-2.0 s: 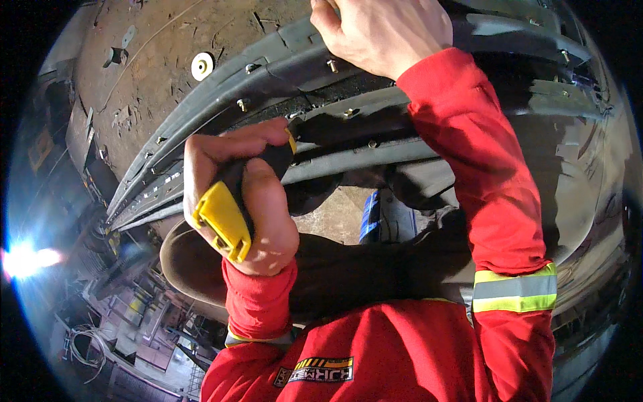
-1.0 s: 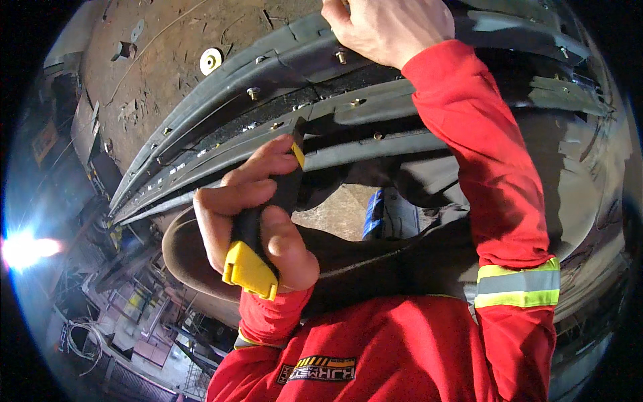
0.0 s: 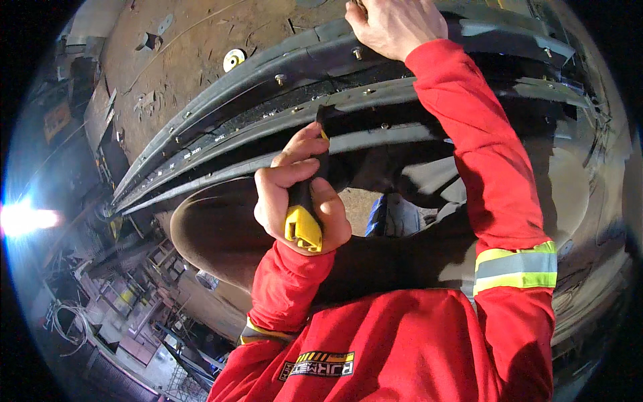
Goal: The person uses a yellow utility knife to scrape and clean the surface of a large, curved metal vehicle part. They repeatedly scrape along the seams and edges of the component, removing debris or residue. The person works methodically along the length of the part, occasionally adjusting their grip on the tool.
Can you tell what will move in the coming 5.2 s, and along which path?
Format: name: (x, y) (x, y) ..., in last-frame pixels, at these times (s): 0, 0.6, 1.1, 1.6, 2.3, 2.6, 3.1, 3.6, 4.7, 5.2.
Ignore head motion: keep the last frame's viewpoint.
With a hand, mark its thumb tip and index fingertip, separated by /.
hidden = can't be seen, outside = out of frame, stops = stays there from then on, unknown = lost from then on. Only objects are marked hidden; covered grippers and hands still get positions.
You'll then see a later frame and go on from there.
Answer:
yellow and black utility knife: (308, 187) (342, 176) (342, 175) (340, 139) (344, 128) (344, 122) (347, 121) (342, 124) (243, 197) (223, 67)
left hand: (316, 176)/(306, 166) (353, 175)/(348, 177) (361, 201)/(330, 170) (377, 174)/(326, 143) (382, 162)/(333, 138) (383, 153)/(343, 132) (381, 160)/(346, 141) (372, 166)/(334, 143) (279, 212)/(228, 197) (254, 70)/(210, 72)
right hand: (354, 6)/(376, 13) (352, 6)/(371, 10) (326, 127)/(347, 125) (328, 136)/(338, 117) (334, 127)/(343, 115) (332, 127)/(344, 117) (335, 126)/(351, 125) (331, 129)/(345, 129) (359, 50)/(386, 8) (348, 37)/(367, 18)

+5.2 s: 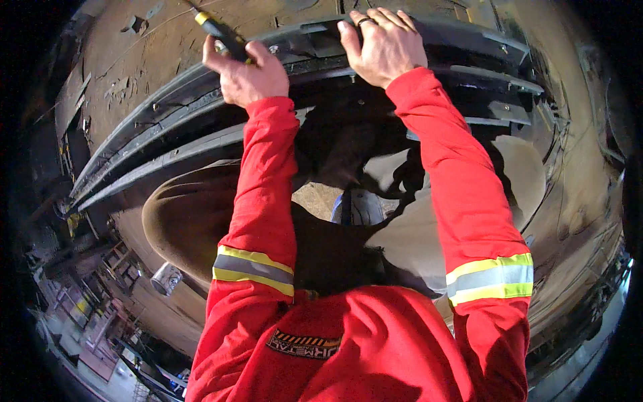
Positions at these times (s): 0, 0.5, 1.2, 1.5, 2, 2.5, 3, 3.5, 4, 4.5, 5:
yellow and black utility knife: (223, 36) (244, 6) (175, 43) (247, 51) (251, 50) (262, 42) (266, 40) (264, 40) (260, 38) (258, 25) (258, 16)
left hand: (250, 44)/(209, 39) (255, 5)/(226, 8) (167, 51)/(168, 47) (242, 53)/(225, 44) (254, 47)/(250, 33) (276, 37)/(262, 28) (279, 38)/(265, 29) (278, 34)/(263, 27) (273, 30)/(260, 24) (267, 15)/(256, 12) (267, 2)/(258, 1)
right hand: (339, 27)/(356, 16) outside outside (284, 30)/(251, 55) (288, 37)/(257, 61) (291, 42)/(261, 49) (295, 44)/(265, 50) (290, 38)/(260, 42) (286, 37)/(258, 40) (278, 26)/(252, 29) (270, 21)/(243, 32)

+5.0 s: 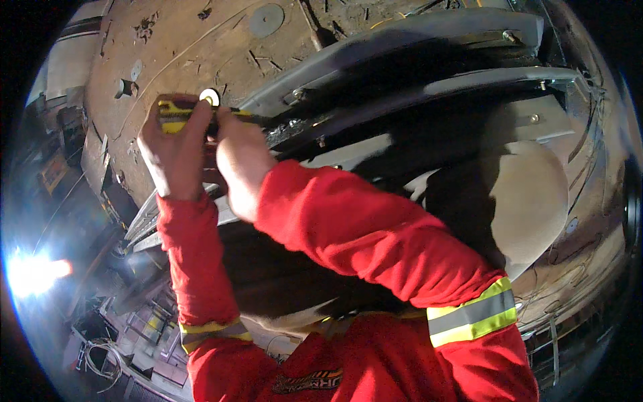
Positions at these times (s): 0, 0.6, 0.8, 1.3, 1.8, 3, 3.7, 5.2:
yellow and black utility knife: (206, 114) (213, 106) (211, 111) (207, 106) (207, 103) (187, 98) (143, 91) (204, 106)
left hand: (203, 103)/(194, 104) (182, 71)/(195, 69) (174, 76)/(194, 81) (170, 67)/(190, 80) (170, 66)/(190, 79) (146, 60)/(170, 67) (79, 78)/(118, 71) (159, 77)/(183, 81)
right hand: (223, 109)/(206, 127) (257, 121)/(249, 77) (259, 127)/(253, 84) (254, 118)/(254, 92) (249, 119)/(245, 95) (227, 98)/(238, 79) (206, 101)/(210, 70) (247, 117)/(248, 91)

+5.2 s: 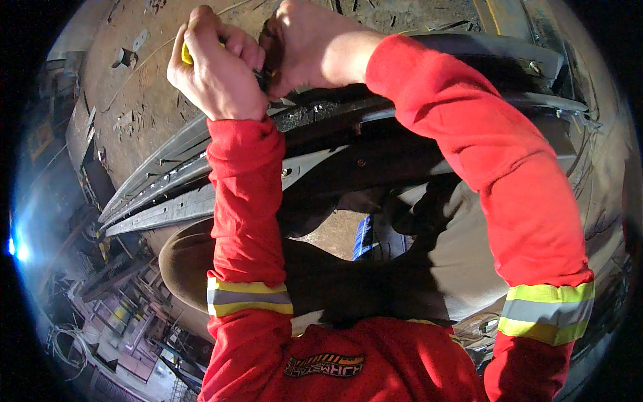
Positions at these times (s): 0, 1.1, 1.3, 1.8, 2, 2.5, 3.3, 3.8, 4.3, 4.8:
yellow and black utility knife: (231, 66) (213, 26) (207, 36) (220, 53) (222, 53) (224, 56) (224, 64) (224, 66) (225, 65) (213, 50)
left hand: (195, 15)/(219, 29) outside outside outside/(206, 14) outside/(209, 16) (188, 5)/(212, 16) (184, 11)/(208, 27) (186, 9)/(209, 25) (185, 15)/(208, 29) outside/(204, 12)
right hand: (273, 91)/(278, 64) (244, 72)/(253, 48) (244, 75)/(257, 45) (255, 86)/(273, 55) (259, 85)/(274, 56) (263, 88)/(275, 61) (266, 92)/(273, 66) (267, 92)/(269, 65) (264, 91)/(267, 62) (256, 81)/(259, 51)

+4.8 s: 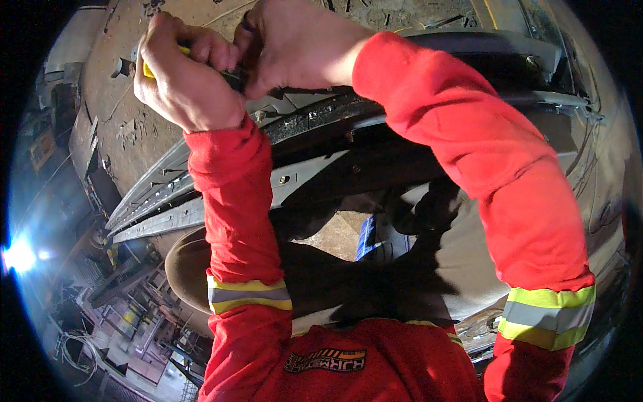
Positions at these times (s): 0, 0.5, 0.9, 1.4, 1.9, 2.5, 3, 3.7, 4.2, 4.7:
yellow and black utility knife: (204, 66) (188, 78) (205, 71) (205, 42) (211, 86) (213, 86) (217, 84) (201, 85) (178, 225) (147, 275)
left hand: (159, 21)/(190, 31) (131, 41)/(168, 47) (156, 23)/(186, 37) outside/(197, 3) (164, 40)/(191, 53) (167, 42)/(194, 50) (173, 45)/(202, 52) (143, 58)/(172, 62) (177, 256)/(154, 235) (156, 293)/(150, 267)
right hand: (249, 93)/(251, 62) (238, 98)/(246, 66) (249, 95)/(257, 64) (251, 50)/(272, 31) (258, 104)/(266, 73) (259, 106)/(263, 72) (264, 99)/(270, 75) (242, 98)/(237, 69) (219, 212)/(191, 176) (311, 35)/(348, 34)

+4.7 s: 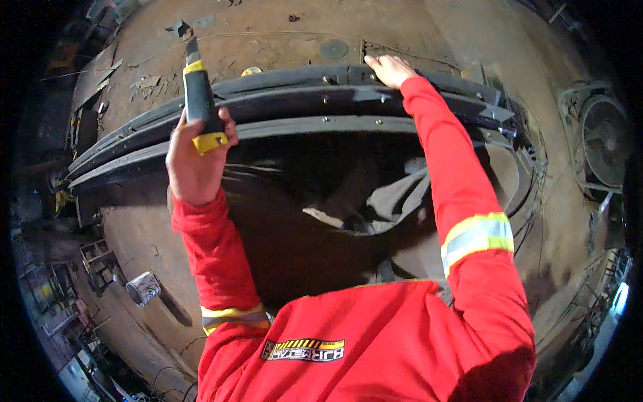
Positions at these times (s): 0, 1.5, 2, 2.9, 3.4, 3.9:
yellow and black utility knife: (200, 98) (336, 140) (339, 140) (346, 140) (351, 141) (342, 142)
left hand: (188, 122)/(205, 98) (338, 147)/(338, 130) (340, 152)/(338, 132) (345, 152)/(338, 134) (350, 155)/(344, 133) (342, 155)/(340, 134)
right hand: (362, 57)/(377, 69) (471, 99)/(469, 93) (464, 98)/(462, 92) (458, 95)/(454, 91) stops

